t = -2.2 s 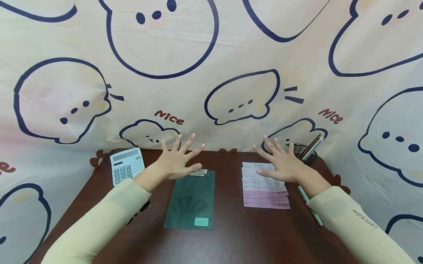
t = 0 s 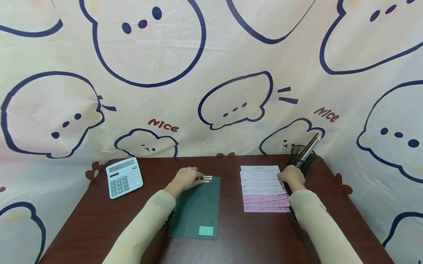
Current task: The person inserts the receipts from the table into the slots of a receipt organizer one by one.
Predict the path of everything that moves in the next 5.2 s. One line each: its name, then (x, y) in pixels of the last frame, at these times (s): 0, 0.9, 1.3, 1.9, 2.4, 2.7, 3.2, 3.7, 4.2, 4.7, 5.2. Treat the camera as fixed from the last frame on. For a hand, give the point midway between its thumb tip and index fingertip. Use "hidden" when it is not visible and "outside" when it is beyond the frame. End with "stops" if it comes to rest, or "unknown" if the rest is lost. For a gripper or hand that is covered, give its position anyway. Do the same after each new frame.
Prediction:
green clipboard: (196, 207) (200, 206) (200, 206) (206, 206) stops
white receipt: (260, 175) (264, 173) (249, 162) (210, 194) (204, 190) (205, 189) (206, 186) (207, 185) (207, 185) (207, 187) (199, 197)
right hand: (278, 177) (281, 167) (265, 157) (227, 185) (222, 187) (223, 186) (225, 184) (224, 182) (222, 182) (222, 183) (239, 169)

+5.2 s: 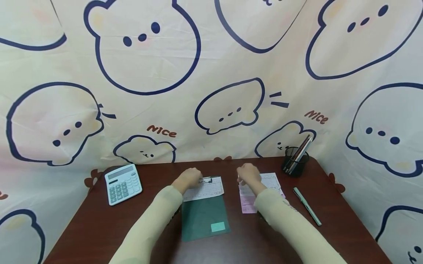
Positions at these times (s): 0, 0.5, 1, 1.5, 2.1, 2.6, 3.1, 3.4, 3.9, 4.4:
white receipt: (267, 181) (267, 181) (267, 181) (260, 184) (260, 182) (242, 170) (220, 189) (213, 193) (205, 193) (204, 192)
right hand: (235, 171) (271, 174) (272, 184) (278, 181) (276, 175) (257, 167) (235, 182) (227, 187) (220, 188) (219, 189)

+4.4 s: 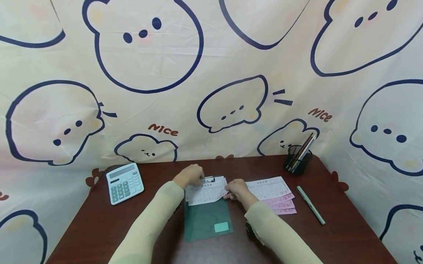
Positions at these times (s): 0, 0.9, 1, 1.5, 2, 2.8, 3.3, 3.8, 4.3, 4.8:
white receipt: (268, 188) (268, 188) (268, 188) (268, 188) (268, 188) (268, 188) (268, 188) (266, 191) (266, 191) (261, 179)
right hand: (222, 188) (219, 185) (219, 185) (220, 186) (222, 183) (271, 174) (278, 182) (277, 188) (282, 180) (273, 167)

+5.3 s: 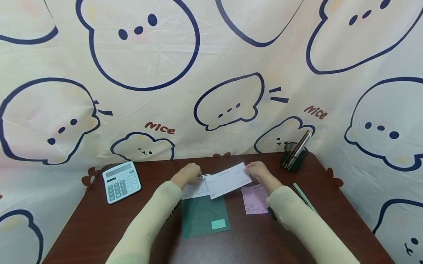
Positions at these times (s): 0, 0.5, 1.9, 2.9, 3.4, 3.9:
white receipt: (228, 180) (205, 192) (203, 184) stops
right hand: (241, 171) (217, 182) (217, 182) (217, 180) (232, 169) (262, 173)

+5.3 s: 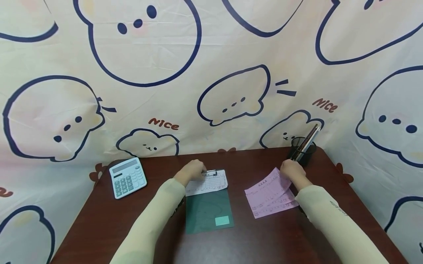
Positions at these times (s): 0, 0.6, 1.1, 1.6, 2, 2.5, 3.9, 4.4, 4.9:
pink receipt: (268, 188) (249, 173) (220, 186) (207, 188) (206, 185) (206, 185) (206, 183) (206, 183) (211, 181)
right hand: (279, 171) (259, 161) (232, 176) (223, 182) (222, 179) (220, 182) (219, 179) (220, 181) (255, 169)

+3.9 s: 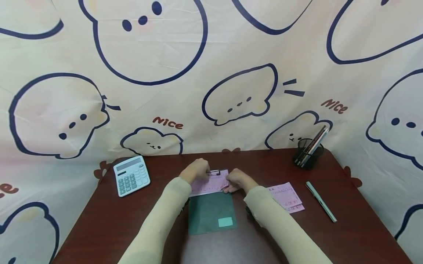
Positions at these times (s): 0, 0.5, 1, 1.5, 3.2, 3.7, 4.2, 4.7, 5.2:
pink receipt: (284, 196) (284, 196) (284, 196) (276, 203) (220, 183) (214, 180) stops
right hand: (223, 180) (223, 181) (260, 171) (285, 192) (234, 175) (229, 178) stops

